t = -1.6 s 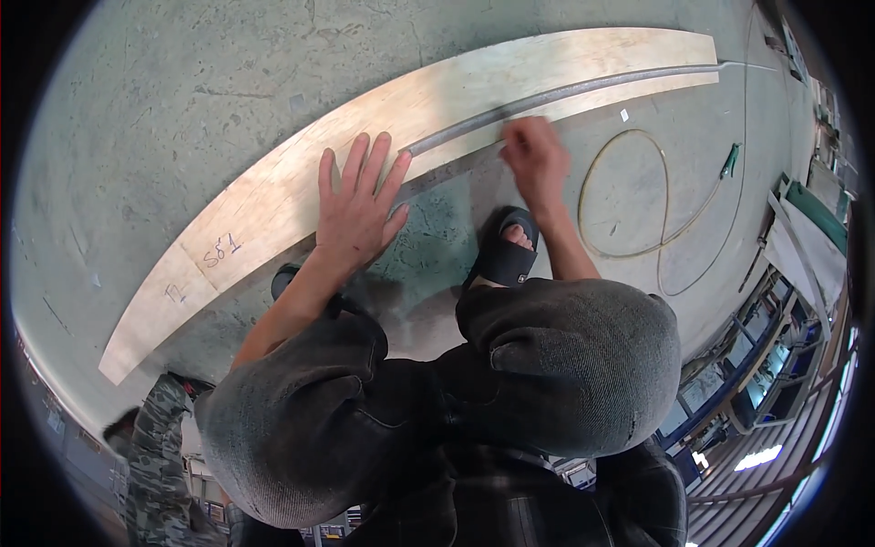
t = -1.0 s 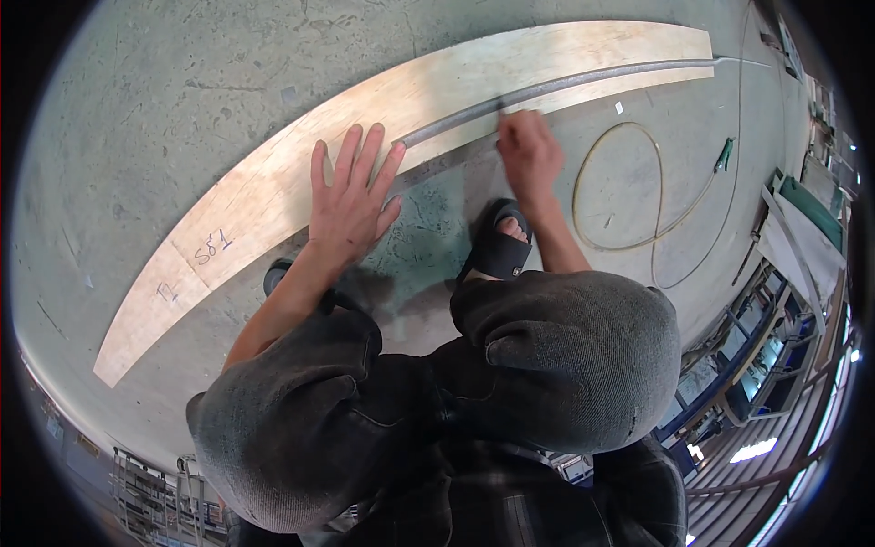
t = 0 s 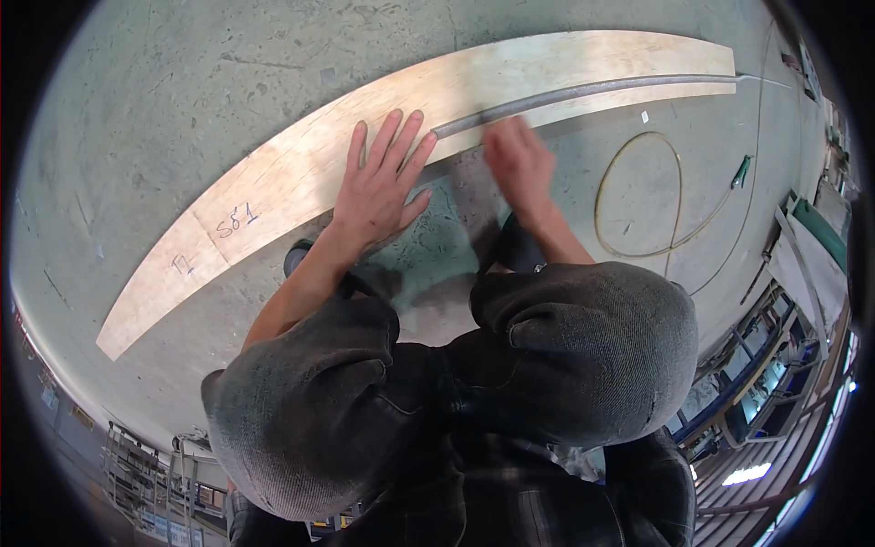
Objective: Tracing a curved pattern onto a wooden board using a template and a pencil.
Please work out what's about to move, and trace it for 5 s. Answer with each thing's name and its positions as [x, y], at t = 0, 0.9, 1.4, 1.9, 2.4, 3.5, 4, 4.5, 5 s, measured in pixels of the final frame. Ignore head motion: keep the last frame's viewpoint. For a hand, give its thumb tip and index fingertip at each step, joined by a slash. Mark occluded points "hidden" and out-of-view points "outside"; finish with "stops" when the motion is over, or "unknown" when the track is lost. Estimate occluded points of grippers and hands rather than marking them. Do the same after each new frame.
long grey metal tube: [574, 92] [638, 60] [616, 67] [604, 69] [593, 63] [581, 67] [571, 64] [565, 66] [563, 65]
small utility knife: [484, 126] [596, 109] [569, 91] [481, 114] [507, 91] [505, 102] [498, 104] [466, 109] [486, 103]
left hand: [426, 193]/[434, 134] [612, 61]/[621, 12] [590, 67]/[626, 17] [592, 71]/[620, 7] [591, 61]/outside [597, 75]/outside [575, 58]/outside [587, 69]/[611, 1] unknown
right hand: [492, 134]/[494, 138] [608, 114]/[613, 111] [569, 96]/[575, 88] [494, 136]/[490, 120] [508, 108]/[510, 97] [511, 112]/[513, 112] [495, 114]/[496, 107] [473, 126]/[474, 121] [487, 113]/[490, 107]

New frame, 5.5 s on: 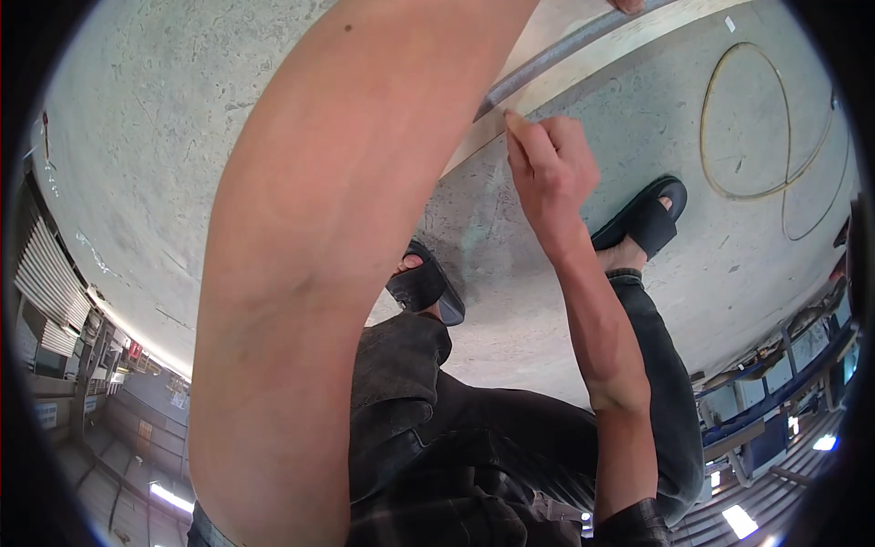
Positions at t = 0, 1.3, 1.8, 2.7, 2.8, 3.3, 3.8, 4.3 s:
long grey metal tube: [593, 29] hidden [615, 20] [646, 12] [650, 11] [668, 8] [626, 27] [625, 24]
small utility knife: [503, 115] [494, 116] [540, 87] [501, 120] [479, 157] [701, 184] [509, 109] [481, 129]
right hand: [506, 132]/[510, 137] [505, 131]/[503, 133] [552, 109]/[545, 101] [521, 138]/[515, 123] [487, 176]/[478, 162] [702, 200]/[709, 194] [525, 119]/[530, 112] [498, 142]/[507, 146]

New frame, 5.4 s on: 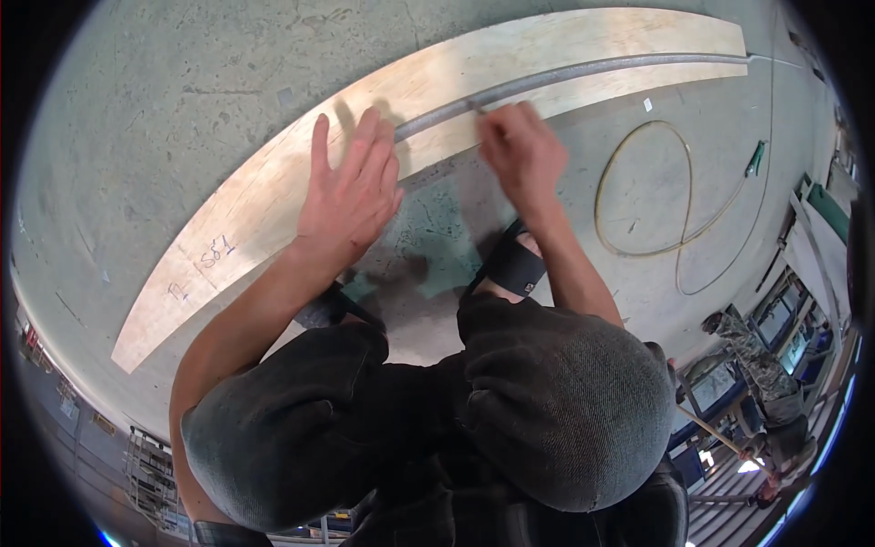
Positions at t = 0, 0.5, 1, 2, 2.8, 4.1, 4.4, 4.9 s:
long grey metal tube: [561, 75] [568, 69] [573, 77] [601, 78] [622, 98] [570, 120] [570, 122] [559, 118]
small utility knife: [480, 112] [579, 76] [559, 90] [624, 86] [589, 134] [554, 136] [528, 148] [524, 160]
left hand: [398, 191]/[385, 151] [393, 179]/[384, 148] [393, 191]/[386, 156] [411, 201]/[400, 160] [446, 162]/[431, 142] [363, 212]/[341, 238] [362, 212]/[341, 238] [353, 213]/[332, 239]
right hand: [500, 116]/[506, 120] [575, 87]/[578, 97] [558, 102]/[563, 107] [620, 92]/[623, 106] [589, 150]/[592, 131] [552, 146]/[562, 162] [531, 158]/[543, 171] [520, 167]/[538, 182]

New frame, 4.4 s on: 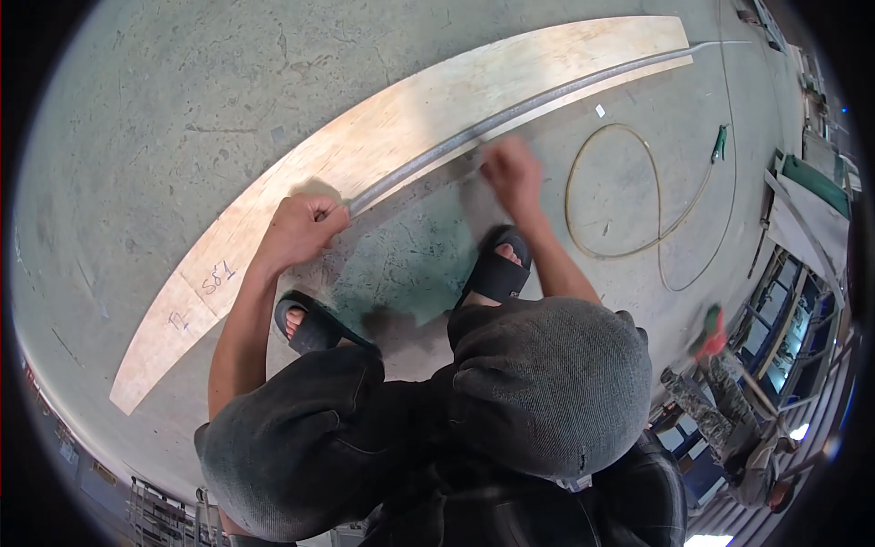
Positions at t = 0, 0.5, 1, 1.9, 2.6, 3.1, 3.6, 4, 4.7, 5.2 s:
long grey metal tube: [509, 115] [499, 114] [524, 102] [464, 119] [408, 148] [395, 163] [396, 162] [396, 160] [394, 160] [388, 167]
small utility knife: [480, 145] [478, 155] [550, 105] [533, 92] [461, 130] [438, 147] [398, 179] [393, 186] [389, 199] [410, 167]
left hand: [347, 209]/[331, 232] [340, 210]/[323, 234] [334, 212]/[321, 234] [239, 284]/[233, 303] [332, 279]/[315, 226] [350, 284]/[335, 227] unknown
right hand: [485, 154]/[496, 162] [476, 161]/[492, 171] [539, 120]/[544, 129] [537, 99]/[550, 115] [455, 145]/[466, 155] [443, 163]/[446, 167] [410, 187]/[412, 194] [412, 199]/[412, 199] [407, 198]/[408, 201] [420, 173]/[424, 181]

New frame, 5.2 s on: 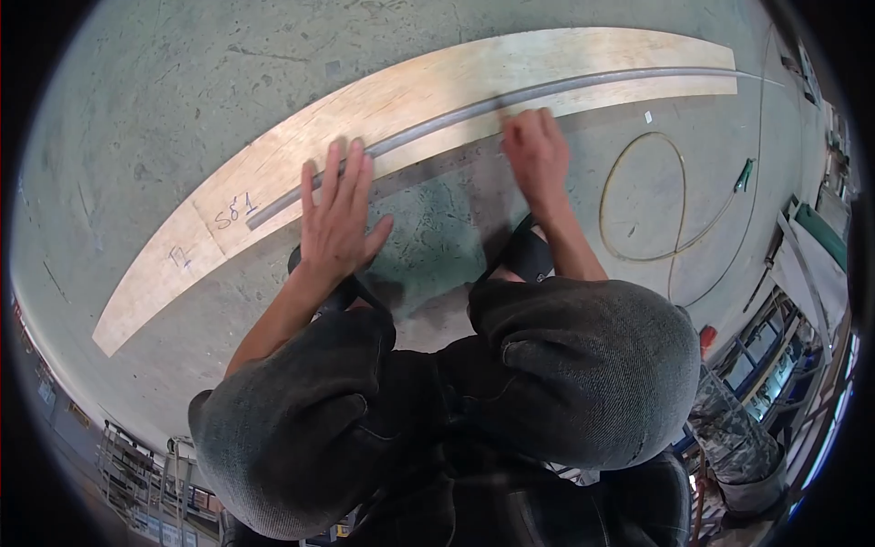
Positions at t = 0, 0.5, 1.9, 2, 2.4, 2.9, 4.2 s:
long grey metal tube: [484, 107] [482, 104] [537, 90] [540, 92] [554, 89] [565, 86] [482, 102]
small utility knife: [503, 114] [503, 116] [614, 84] [561, 102] [597, 95] [630, 88] [504, 112]
left hand: [383, 216]/[362, 155] [383, 210]/[362, 150] [410, 192]/[406, 128] [412, 195]/[408, 131] [420, 192]/[419, 126] [427, 186]/[429, 119] [294, 210]/[286, 171]
right hand: [510, 123]/[517, 130] [506, 129]/[510, 134] [600, 95]/[603, 106] [570, 107]/[575, 115] [603, 100]/[608, 105] [629, 96]/[633, 108] [506, 126]/[515, 131]

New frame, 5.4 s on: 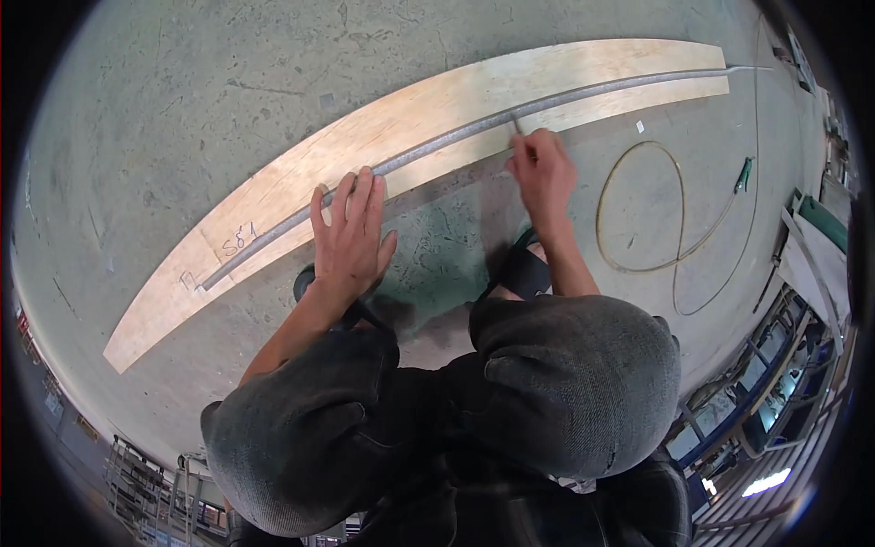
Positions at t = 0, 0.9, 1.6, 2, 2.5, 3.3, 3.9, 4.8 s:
long grey metal tube: [454, 137] [461, 133] hidden hidden [491, 122] hidden hidden hidden
small utility knife: [518, 129] [438, 156] [552, 114] [523, 124] [540, 121] [563, 108] [563, 116] [627, 94]
right hand: [515, 142]/[526, 152] [449, 172]/[459, 176] [549, 124]/[556, 133] [527, 134]/[538, 142] [545, 132]/[556, 140] [561, 125]/[568, 132] [567, 123]/[576, 132] [628, 102]/[634, 114]

